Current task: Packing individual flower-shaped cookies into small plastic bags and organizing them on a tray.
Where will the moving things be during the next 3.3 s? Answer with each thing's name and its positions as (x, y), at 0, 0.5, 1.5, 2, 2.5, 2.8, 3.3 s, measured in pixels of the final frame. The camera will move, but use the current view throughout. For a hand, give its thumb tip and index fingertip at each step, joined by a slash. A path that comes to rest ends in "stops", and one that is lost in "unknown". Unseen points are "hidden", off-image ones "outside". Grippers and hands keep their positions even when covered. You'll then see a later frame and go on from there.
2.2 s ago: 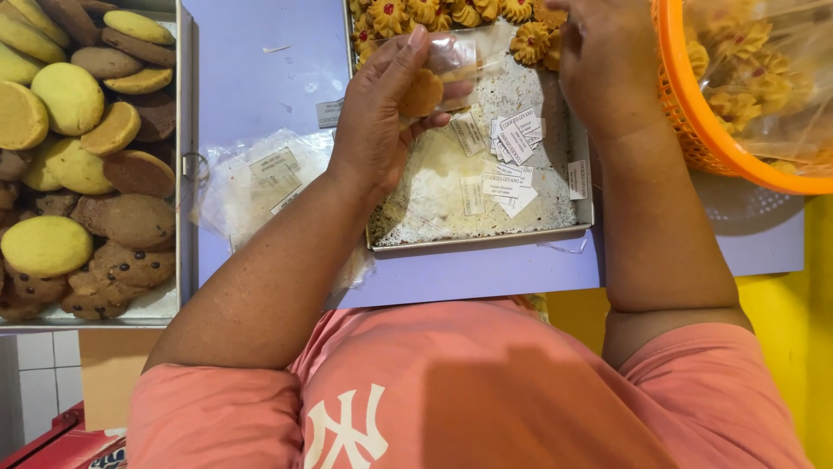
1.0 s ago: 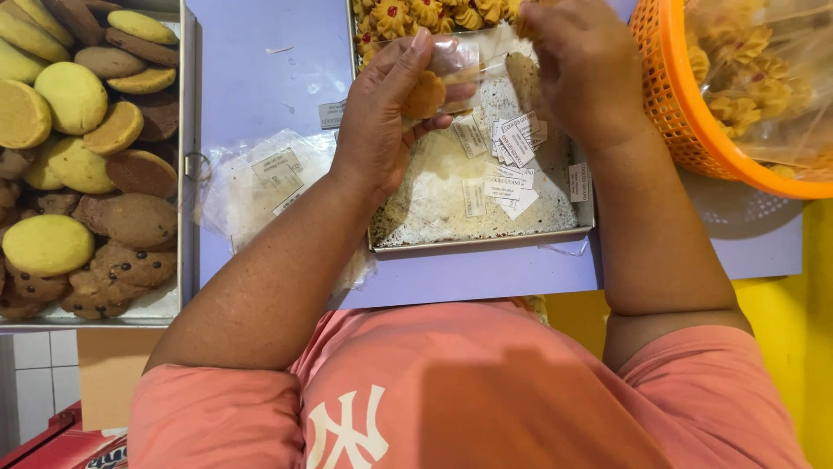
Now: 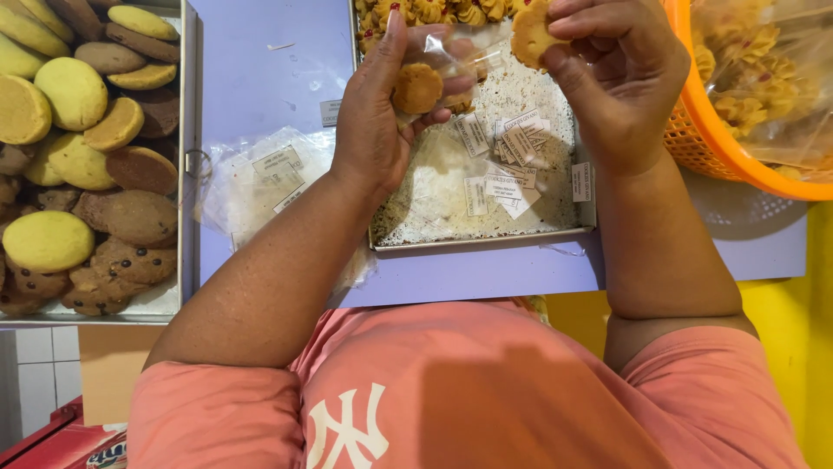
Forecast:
small clear plastic bag with a cookie: (440, 70) (436, 66) (449, 76) (457, 88) (460, 87) (450, 89) (446, 100)
flower-shaped cookie: (535, 34) (535, 29) (507, 58) (488, 77) (472, 79) (452, 75) (444, 83)
left hand: (395, 24)/(445, 33) (382, 24)/(435, 29) (406, 33)/(451, 44) (421, 44)/(468, 59) (428, 49)/(468, 58) (427, 40)/(475, 55) (429, 41)/(480, 62)
right hand: (547, 46)/(565, 33) (549, 34)/(552, 10) (511, 65)/(545, 26) (500, 77)/(527, 42) (491, 80)/(515, 40) (500, 78)/(505, 36) (471, 103)/(498, 25)

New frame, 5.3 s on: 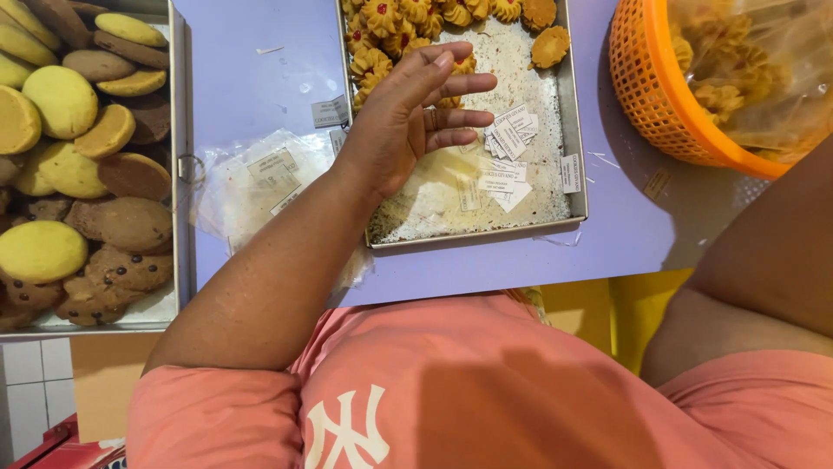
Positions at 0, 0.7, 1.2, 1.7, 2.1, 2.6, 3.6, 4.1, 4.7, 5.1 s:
small clear labelled plastic bag: (449, 159) (449, 159) (449, 159) (449, 159) (445, 162) (448, 155) (456, 135) (481, 115) (493, 79) (517, 20)
left hand: (448, 61)/(469, 53) (447, 62)/(461, 49) (392, 38)/(396, 24) (411, 51)/(409, 33) (419, 57)/(418, 37) (425, 63)/(426, 42) (458, 85)/(448, 53) (469, 106)/(464, 79) (460, 101)/(461, 76) (461, 75)/(477, 62)

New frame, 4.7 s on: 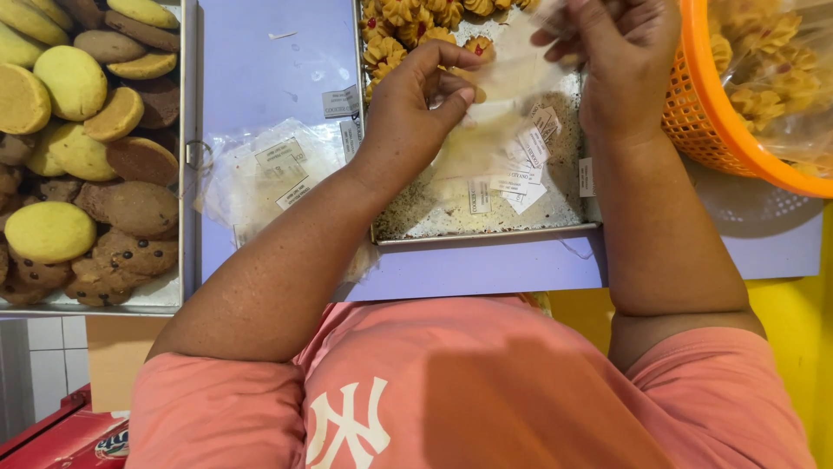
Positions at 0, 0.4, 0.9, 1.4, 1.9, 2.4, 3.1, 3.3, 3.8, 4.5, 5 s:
small clear labelled plastic bag: (508, 76) (534, 14) (461, 77) (480, 113) (479, 94) (481, 100) (493, 65) (492, 59) (484, 60) (487, 74) (485, 59)
left hand: (474, 96)/(477, 69) (475, 69)/(494, 55) (479, 75)/(481, 78) (491, 100)/(490, 99) (487, 83)/(458, 110) (494, 92)/(457, 101) (472, 87)/(467, 34) (460, 71)/(460, 31) (455, 57)/(462, 33) (453, 47)/(475, 47) (444, 41)/(459, 55)
right hand: outside/(574, 4) (572, 29)/(570, 48) (544, 52)/(533, 23) (494, 73)/(507, 59) (526, 42)/(541, 32) (515, 78)/(507, 55) (526, 27)/(535, 39) (522, 32)/(532, 40) (505, 81)/(487, 61) (483, 133)/(448, 77) (506, 88)/(478, 56)

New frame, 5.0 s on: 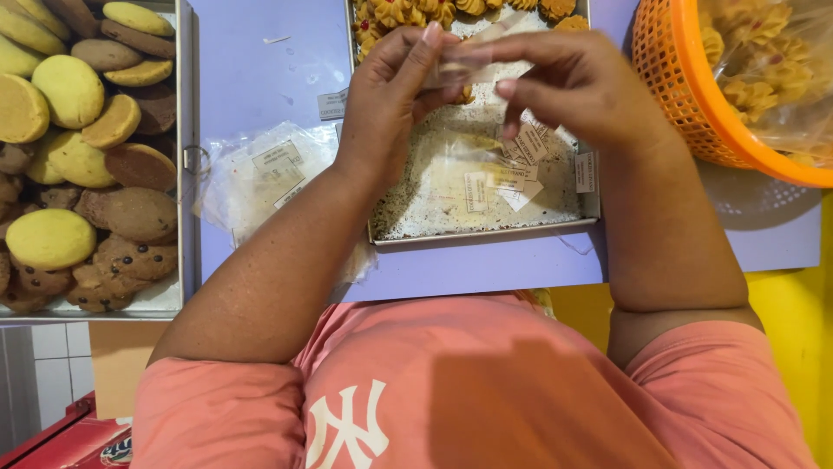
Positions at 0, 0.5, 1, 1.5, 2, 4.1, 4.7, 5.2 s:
small clear labelled plastic bag: (471, 55) (461, 52) (459, 50) (455, 58) (458, 76) (436, 55) stops
flower-shaped cookie: (570, 26) (562, 38) (533, 42) (493, 48) (469, 71) (421, 66) stops
left hand: (435, 39)/(450, 54) (416, 25)/(440, 35) (407, 23)/(438, 31) (421, 30)/(451, 43) (438, 40)/(473, 49) (403, 23)/(452, 25) (407, 21)/(455, 24) (412, 23)/(455, 25)
right hand: (498, 86)/(470, 54) (569, 36)/(577, 2) (592, 1)/(608, 25) (496, 52)/(514, 30) (482, 72)/(493, 51) unknown

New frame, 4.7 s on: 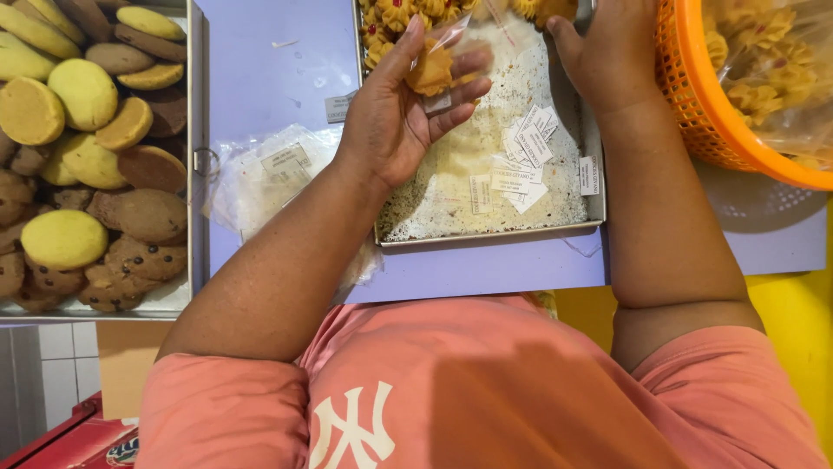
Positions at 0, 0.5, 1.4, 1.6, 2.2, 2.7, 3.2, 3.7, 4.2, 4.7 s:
small clear labelled plastic bag: (442, 57) (446, 57) (464, 68) (471, 73) (475, 81) (485, 67) (478, 64) (467, 63) (464, 64) (460, 71)
flower-shaped cookie: (429, 69) (432, 68) (446, 78) (452, 83) (461, 81) (468, 61) (461, 57) (457, 55) (452, 54) (452, 64)
flower-shaped cookie: hidden hidden (511, 48) (493, 65) (495, 80) (501, 69) (490, 67) (480, 82) (475, 83) (472, 86)
left hand: (415, 27)/(461, 29) (420, 29)/(461, 30) (443, 46)/(469, 37) (453, 53)/(476, 45) (470, 88)/(473, 57) (478, 101)/(467, 50) (476, 93)/(478, 48) (463, 65)/(486, 58) (461, 60)/(487, 48) (473, 67)/(493, 54)

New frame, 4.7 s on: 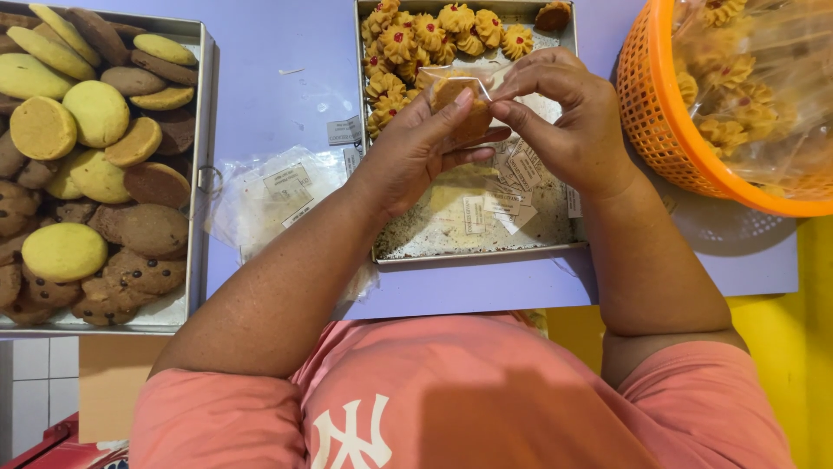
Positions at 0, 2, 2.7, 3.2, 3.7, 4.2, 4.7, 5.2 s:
left hand: (470, 98)/(488, 87) (460, 91)/(485, 92) (458, 91)/(479, 85) (419, 68)/(429, 54) (429, 72)/(439, 63) (429, 70)/(438, 63) (434, 74)/(442, 67) (461, 98)/(467, 90)

